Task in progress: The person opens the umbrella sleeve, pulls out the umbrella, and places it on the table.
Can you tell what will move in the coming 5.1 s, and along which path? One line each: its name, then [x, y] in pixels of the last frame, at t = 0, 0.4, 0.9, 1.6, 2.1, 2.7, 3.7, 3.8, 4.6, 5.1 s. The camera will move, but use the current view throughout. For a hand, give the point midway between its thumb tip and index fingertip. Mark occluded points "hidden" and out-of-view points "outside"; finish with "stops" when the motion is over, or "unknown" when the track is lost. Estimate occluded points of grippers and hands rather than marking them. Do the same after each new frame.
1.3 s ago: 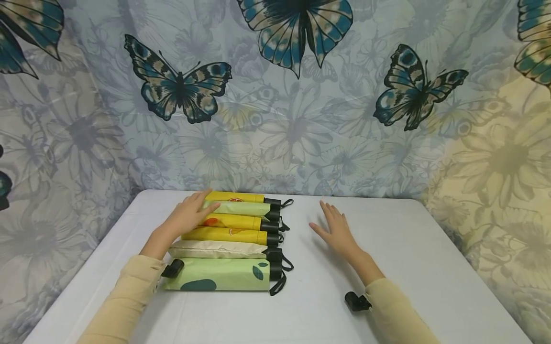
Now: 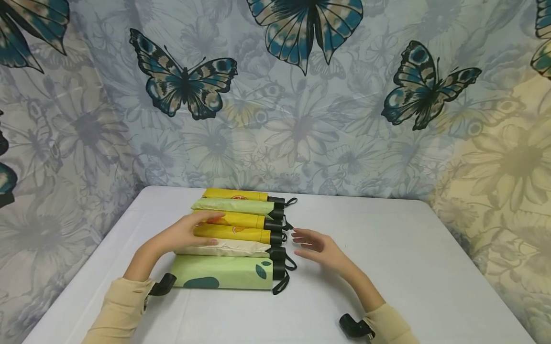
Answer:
left hand: [228, 228] [225, 236] [224, 251] [224, 261] [223, 263] stops
right hand: [303, 242] [300, 251] [297, 259] [293, 263] [289, 267] [284, 271] [283, 271] [283, 271] [288, 270] [299, 266]

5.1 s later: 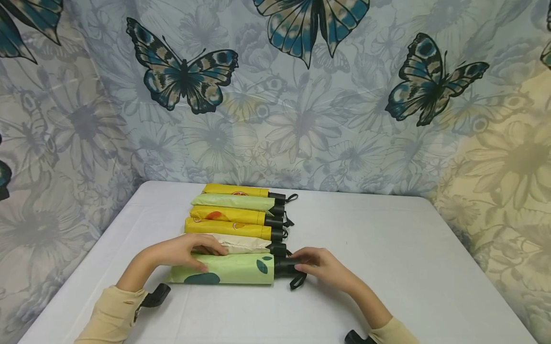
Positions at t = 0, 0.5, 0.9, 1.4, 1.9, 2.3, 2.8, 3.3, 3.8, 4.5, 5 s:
black folded umbrella with yellow tip: [286, 268] [289, 267] [293, 267] [299, 267] [301, 267] [303, 268] [309, 266] [317, 264] [327, 264] [339, 263] [350, 258]
right hand: [300, 264] [307, 262] [315, 263] [328, 262] [330, 262] [333, 263] [347, 259] [362, 255] [378, 254] [398, 252] [411, 253]

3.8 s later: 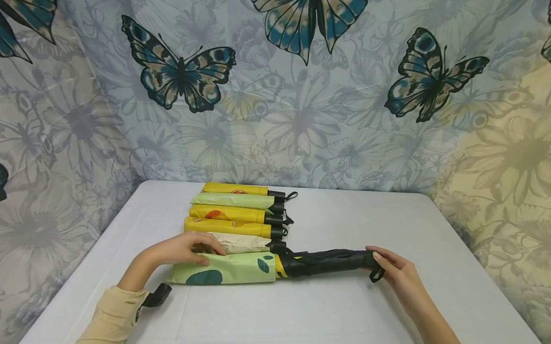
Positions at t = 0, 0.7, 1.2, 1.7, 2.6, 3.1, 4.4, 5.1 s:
black folded umbrella with yellow tip: [327, 262] [339, 261] [349, 256] [353, 256] [355, 260] [356, 263] [356, 259] [356, 259]
right hand: [378, 252] [398, 249] [411, 250] [413, 252] [411, 252] [412, 255] [409, 245] [386, 229]

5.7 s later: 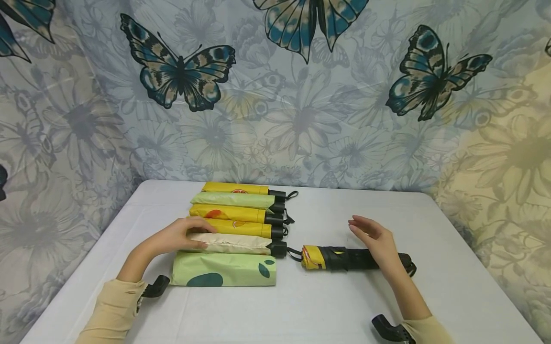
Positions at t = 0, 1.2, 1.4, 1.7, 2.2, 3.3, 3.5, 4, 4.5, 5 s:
right hand: [359, 222] [313, 223] [307, 226] [302, 229] [293, 235] [285, 243] [285, 245] [284, 249] stops

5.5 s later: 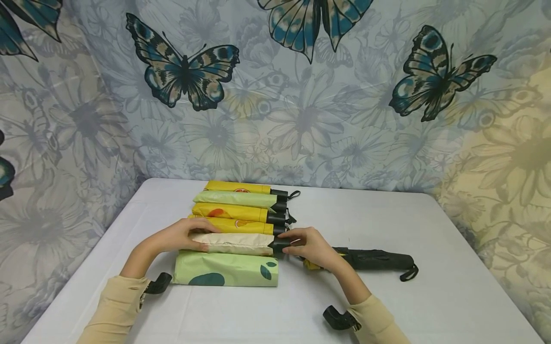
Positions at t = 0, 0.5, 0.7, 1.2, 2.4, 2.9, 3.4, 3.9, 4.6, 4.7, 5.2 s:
black folded umbrella with green tip: [282, 247] [285, 242] [286, 241] [291, 239] [299, 240] [301, 239] [305, 240] [311, 238] [323, 236] [325, 235] [331, 232]
right hand: [288, 245] [295, 240] [298, 239] [308, 236] [323, 233] [327, 233] [334, 231] [348, 227] [368, 222] [371, 221] [383, 217]

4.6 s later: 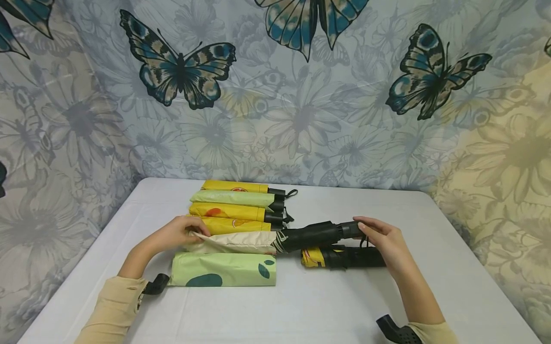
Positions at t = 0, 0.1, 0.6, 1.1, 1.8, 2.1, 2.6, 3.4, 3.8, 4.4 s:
black folded umbrella with green tip: [320, 235] [323, 234] [329, 231] [335, 230] [350, 232] [352, 233] stops
right hand: [365, 220] [368, 220] [380, 215] [395, 216] [411, 222] [410, 224] [408, 228] [403, 230] [404, 229] [404, 222]

